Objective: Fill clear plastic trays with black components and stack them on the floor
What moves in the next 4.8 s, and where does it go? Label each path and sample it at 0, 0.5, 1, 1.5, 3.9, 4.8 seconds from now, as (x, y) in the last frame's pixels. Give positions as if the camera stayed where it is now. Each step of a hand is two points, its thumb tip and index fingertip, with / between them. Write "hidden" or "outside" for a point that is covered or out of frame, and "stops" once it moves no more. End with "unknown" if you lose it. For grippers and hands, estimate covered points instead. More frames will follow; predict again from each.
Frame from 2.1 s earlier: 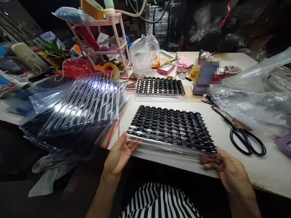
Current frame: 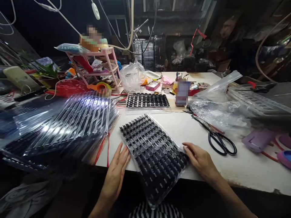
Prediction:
left hand: (118, 153)/(114, 143) (143, 121)/(143, 119) (135, 112)/(133, 109) (113, 152)/(107, 142) (98, 150)/(104, 145) (103, 138)/(108, 132)
right hand: (175, 148)/(172, 146) (149, 187)/(143, 173) (152, 178)/(145, 169) (188, 141)/(186, 135) (187, 146)/(183, 141) (197, 145)/(188, 138)

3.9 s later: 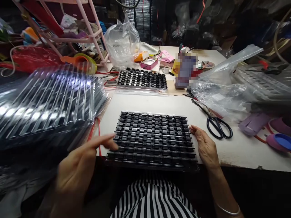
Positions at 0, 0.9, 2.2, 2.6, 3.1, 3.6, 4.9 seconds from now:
clear tray filled with black components: (154, 139) (153, 137) (155, 136) (152, 136) (157, 133) (157, 132) (155, 133)
clear ribbed plastic tray lid: (52, 100) (52, 100) (52, 100) (52, 100) (52, 100) (50, 103) (154, 131)
left hand: (84, 143)/(92, 135) (91, 126)/(98, 119) (90, 128)/(96, 120) (94, 125)/(98, 119) (105, 116)/(107, 112) (53, 120)/(58, 112) (117, 128)/(115, 118)
right hand: (187, 132)/(182, 127) (199, 132)/(189, 124) (200, 135)/(191, 126) (203, 136)/(192, 126) (183, 127)/(177, 120) (191, 132)/(186, 125) (177, 130)/(170, 121)

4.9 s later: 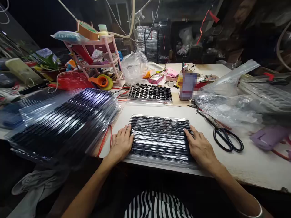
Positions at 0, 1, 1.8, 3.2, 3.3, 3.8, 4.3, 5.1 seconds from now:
clear tray filled with black components: (160, 141) (164, 167) (158, 142) (157, 142) (157, 142) (158, 142) stops
clear ribbed plastic tray lid: (160, 139) (165, 165) (158, 141) (157, 141) (157, 141) (159, 141) stops
left hand: (125, 135)/(124, 126) (109, 163)/(117, 149) (122, 126)/(119, 128) (131, 128)/(134, 132) (132, 128)/(134, 132) (137, 135)/(137, 124) (116, 138)/(119, 128) (121, 128)/(123, 133)
right hand: (182, 139)/(175, 130) (205, 179)/(193, 161) (178, 133)/(182, 131) (155, 139)/(153, 137) (154, 139)/(153, 138) (158, 137)/(157, 123) (179, 140)/(185, 132) (179, 140)/(180, 130)

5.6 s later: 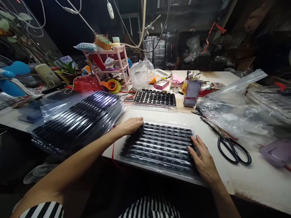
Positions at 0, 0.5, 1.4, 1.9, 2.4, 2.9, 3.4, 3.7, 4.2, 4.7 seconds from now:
clear tray filled with black components: (161, 148) (159, 148) (161, 146) (161, 146) (161, 146) (161, 146) (161, 148) (160, 146) (159, 148) (166, 175)
clear ribbed plastic tray lid: (161, 147) (159, 147) (215, 92) (211, 96) (205, 97) (161, 117) (161, 146) (161, 145) (159, 147) (166, 173)
left hand: (129, 125)/(132, 128) (119, 129)/(122, 125) (110, 138)/(112, 135) (159, 147)/(162, 139) (149, 130)/(147, 122) (115, 125)/(115, 120) (115, 140)/(116, 137) (137, 137)/(134, 125) (140, 142)/(140, 130) (109, 166)/(121, 154)
right hand: (181, 147)/(182, 137) (184, 146)/(188, 138) (225, 146)/(216, 133) (173, 157)/(175, 140) (186, 135)/(186, 134) (207, 147)/(202, 134) (194, 168)/(192, 156) (168, 153)/(170, 132) (159, 147)/(158, 132) (212, 191)/(193, 169)

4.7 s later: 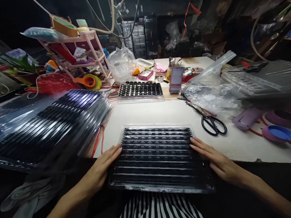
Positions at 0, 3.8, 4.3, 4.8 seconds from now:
clear tray filled with black components: (159, 157) (152, 135) (150, 137) (150, 135)
clear ribbed plastic tray lid: (159, 156) (153, 134) (151, 136) (151, 134)
right hand: (198, 160)/(182, 146) (173, 125)/(171, 119) (173, 124)/(171, 119) (174, 130)/(171, 121)

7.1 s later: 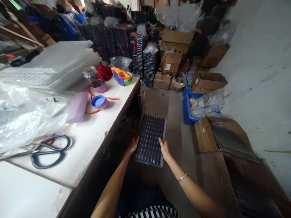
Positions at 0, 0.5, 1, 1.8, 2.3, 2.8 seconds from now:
left hand: (132, 138)/(130, 136) (130, 147)/(128, 142) unknown

